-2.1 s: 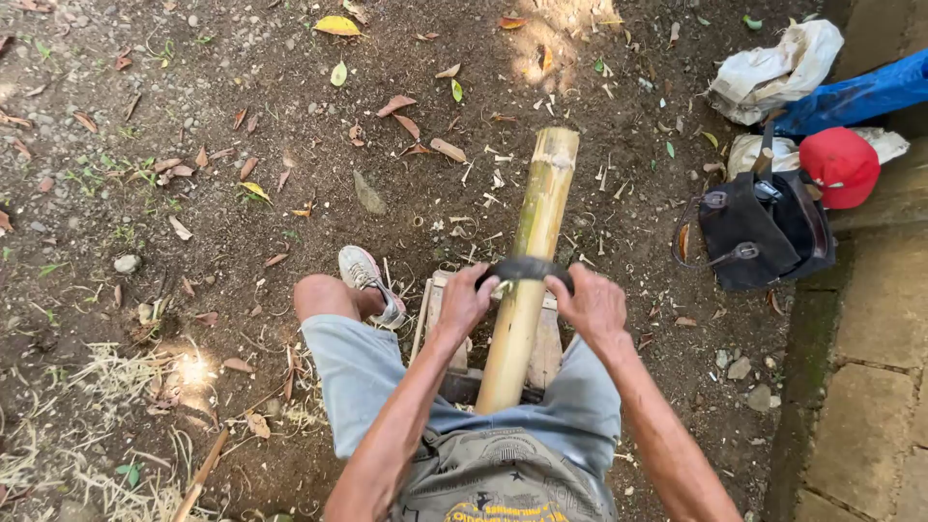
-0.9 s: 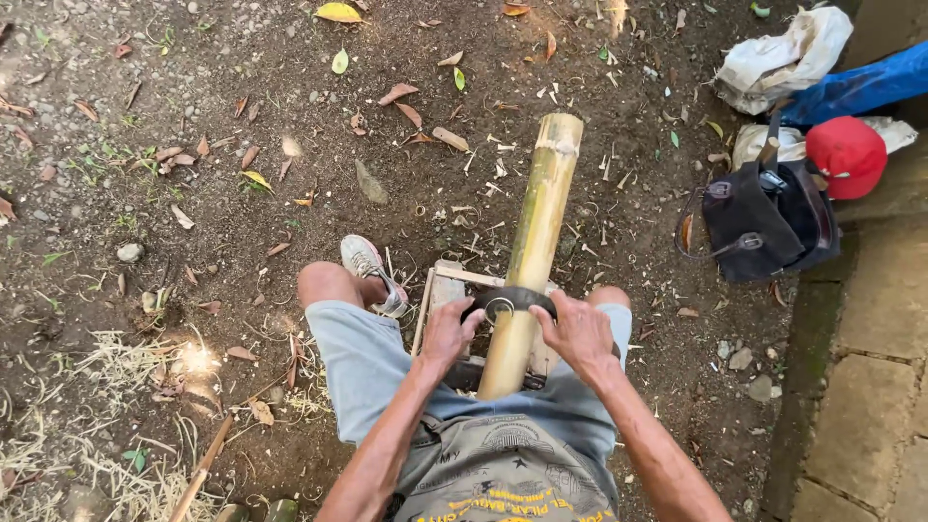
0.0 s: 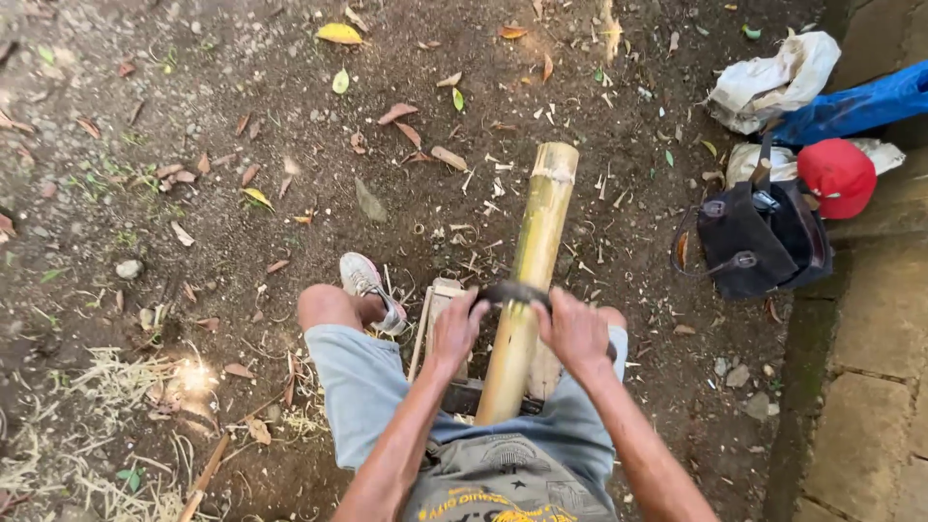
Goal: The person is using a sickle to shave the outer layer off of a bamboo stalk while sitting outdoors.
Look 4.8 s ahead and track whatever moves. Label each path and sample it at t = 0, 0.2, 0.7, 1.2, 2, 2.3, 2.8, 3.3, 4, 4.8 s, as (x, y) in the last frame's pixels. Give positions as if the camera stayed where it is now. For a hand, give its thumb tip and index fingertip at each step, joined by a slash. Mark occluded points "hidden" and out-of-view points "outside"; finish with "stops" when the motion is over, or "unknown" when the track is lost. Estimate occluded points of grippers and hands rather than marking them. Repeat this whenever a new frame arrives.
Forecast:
dark curved sickle: (516, 291) (511, 325) (521, 321) (556, 285) (553, 175) (548, 228) (536, 311) (551, 181) (533, 303) (551, 200)
thick green and yellow bamboo stalk: (531, 277) (531, 277) (538, 273) (550, 260) (539, 271) stops
left hand: (483, 303)/(480, 297) (477, 331)/(472, 321) (543, 278)/(534, 256) (545, 265)/(514, 247) (527, 181)/(522, 177) (519, 235)/(513, 231) (506, 324)/(500, 316) (518, 189)/(517, 197) (502, 315)/(497, 306) (521, 207)/(515, 195)
right hand: (536, 304)/(556, 309) (533, 327)/(554, 329) (531, 323)/(544, 311) (557, 294)/(565, 285) (566, 190)/(581, 198) (562, 240)/(574, 246) (549, 321)/(560, 312) (565, 190)/(579, 198) (550, 314)/(564, 306) (566, 213)/(584, 221)

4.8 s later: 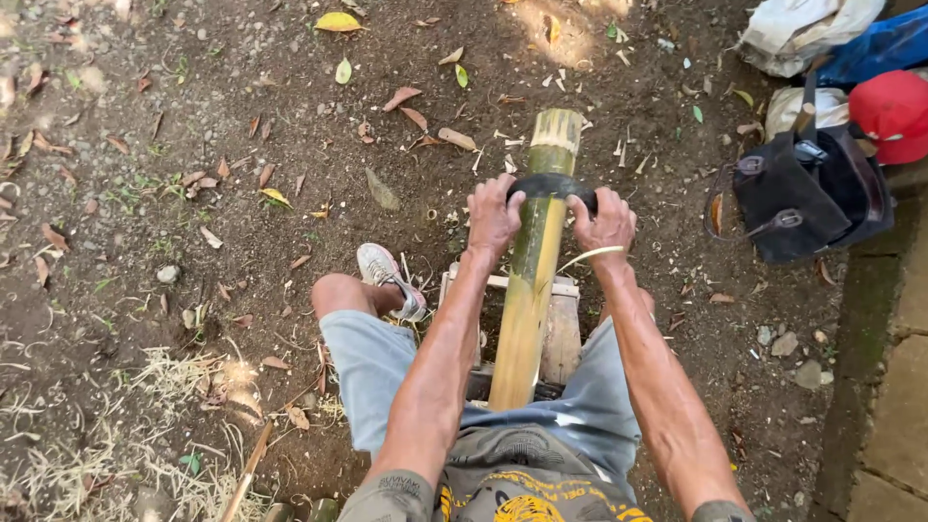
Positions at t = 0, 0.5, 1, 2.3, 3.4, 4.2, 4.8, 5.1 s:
dark curved sickle: (552, 184) (531, 301) (546, 213) (537, 345) (563, 210) (563, 217) (537, 307) (557, 202)
left hand: (520, 194)/(513, 182) (499, 313)/(493, 301) (514, 224)/(510, 222) (499, 369)/(490, 360) (538, 218)/(527, 212) (534, 220)/(527, 225) (505, 317)/(497, 320) (526, 210)/(519, 217)
right hand: (570, 198)/(590, 206) (561, 321)/(575, 316) (568, 224)/(589, 231) (549, 354)/(571, 351) (585, 225)/(607, 238) (583, 231)/(604, 233) (557, 326)/(581, 328) (575, 215)/(601, 216)

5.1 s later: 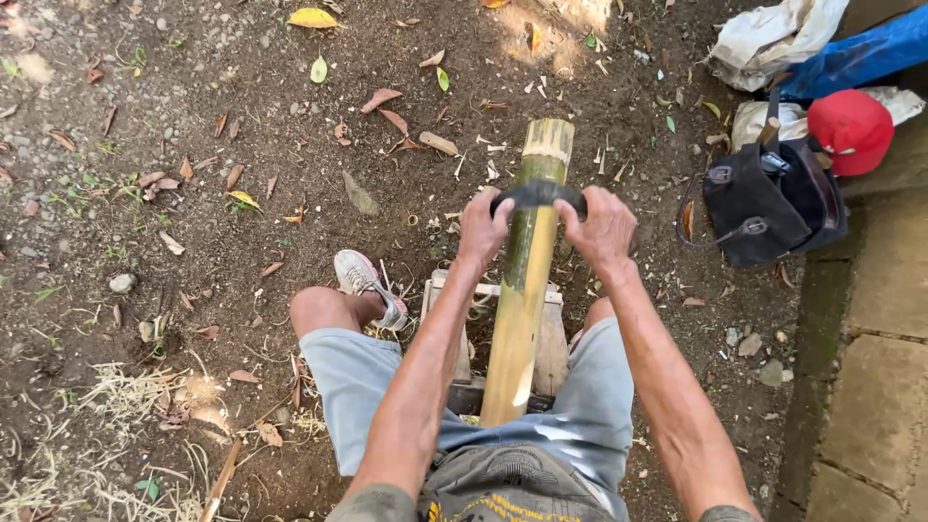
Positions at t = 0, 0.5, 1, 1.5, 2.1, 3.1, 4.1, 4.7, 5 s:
dark curved sickle: (539, 193) (530, 231) (519, 299) (537, 177) (506, 322) (535, 190) (527, 200) (520, 218) (513, 305)
left hand: (509, 201)/(501, 208) (502, 238)/(496, 244) (482, 310)/(480, 298) (504, 185)/(497, 173) (473, 336)/(467, 329) (503, 199)/(496, 186) (494, 212)/(489, 202) (489, 227)/(481, 214) (480, 313)/(473, 300)
right hand: (558, 205)/(582, 206) (553, 247)/(572, 252) (543, 310)/(565, 315) (560, 193)/(584, 201) (529, 333)/(552, 336) (561, 206)/(576, 201) (552, 216)/(567, 218) (542, 232)/(561, 231) (538, 314)/(552, 308)

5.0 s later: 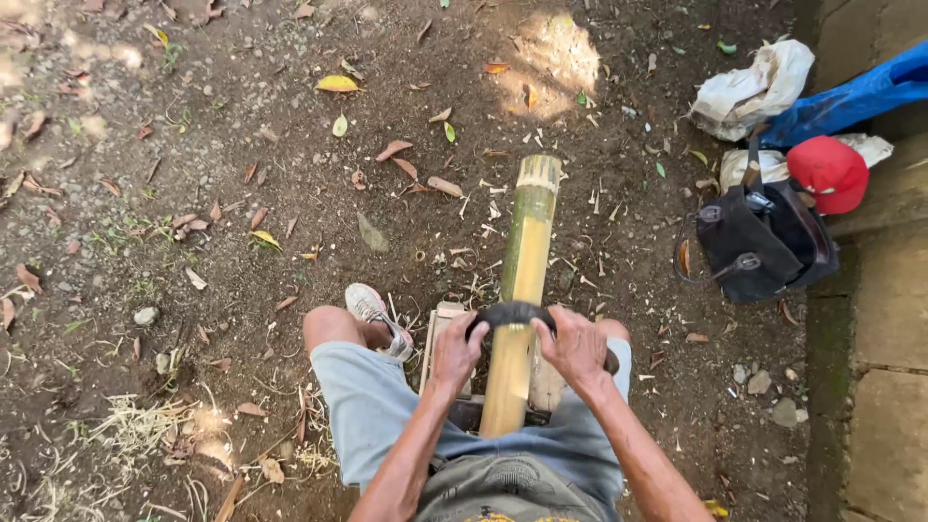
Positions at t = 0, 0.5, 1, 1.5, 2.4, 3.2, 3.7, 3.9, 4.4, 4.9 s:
dark curved sickle: (513, 312) (529, 237) (525, 217) (516, 332) (539, 253) (537, 218) (518, 323) (528, 278) (531, 208) (518, 290)
left hand: (482, 322)/(475, 310) (500, 247)/(496, 237) (497, 225)/(494, 220) (489, 317)/(483, 316) (518, 248)/(506, 244) (506, 226)/(503, 219) (487, 327)/(481, 317) (496, 288)/(491, 284) (501, 218)/(500, 215) (487, 299)/(483, 291)
right hand: (537, 318)/(550, 313) (553, 248)/(571, 252) (547, 222)/(565, 225) (532, 339)/(546, 329) (552, 262)/(561, 267) (555, 228)/(568, 232) (540, 332)/(549, 318) (551, 288)/(564, 285) (560, 220)/(566, 223) (540, 300)/(553, 299)

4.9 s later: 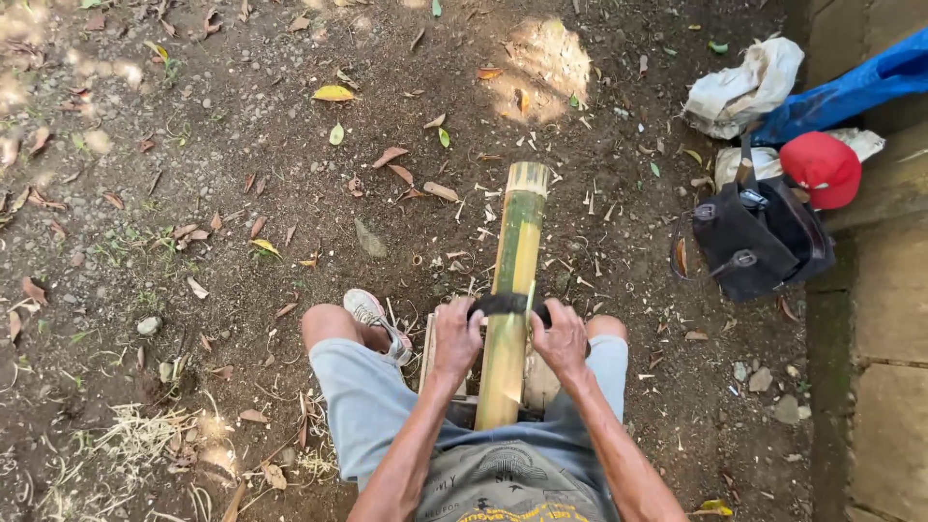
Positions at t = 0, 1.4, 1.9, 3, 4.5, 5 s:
dark curved sickle: (509, 304) (519, 226) (516, 224) (520, 211) (518, 216) (512, 252)
left hand: (478, 314)/(474, 305) (487, 235)/(484, 232) (488, 235)/(482, 233) (490, 225)/(486, 222) (493, 228)/(486, 225) (486, 263)/(477, 258)
right hand: (532, 314)/(545, 312) (538, 234)/(550, 236) (536, 233)/(552, 233) (539, 220)/(556, 221) (538, 225)/(554, 226) (531, 258)/(548, 257)

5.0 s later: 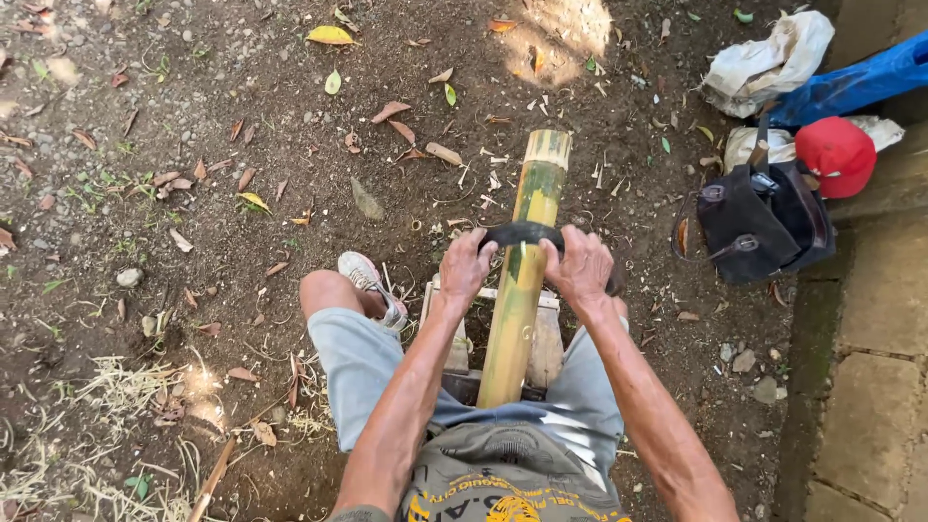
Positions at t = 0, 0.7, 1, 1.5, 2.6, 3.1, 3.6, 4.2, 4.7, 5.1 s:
dark curved sickle: (523, 233) (533, 241) (531, 200) (519, 271) (544, 309) (544, 191) (541, 233) (543, 260) (545, 186) (536, 246)
thick green and yellow bamboo stalk: (523, 270) (523, 270) (523, 270) (523, 270) (527, 288) (533, 280) stops
left hand: (495, 244)/(484, 237) (503, 257)/(496, 253) (502, 214)/(496, 213) (489, 281)/(482, 272) (530, 288)/(499, 268) (516, 198)/(509, 189) (512, 242)/(501, 232) (513, 272)/(503, 266) (516, 201)/(505, 192) (509, 254)/(499, 251)
right hand: (545, 242)/(563, 242) (554, 252)/(574, 252) (550, 209)/(571, 211) (544, 279)/(561, 282) (538, 320)/(547, 306) (561, 202)/(573, 208) (559, 245)/(575, 248) (560, 271)/(577, 276) (565, 202)/(580, 206) (557, 255)/(573, 261)

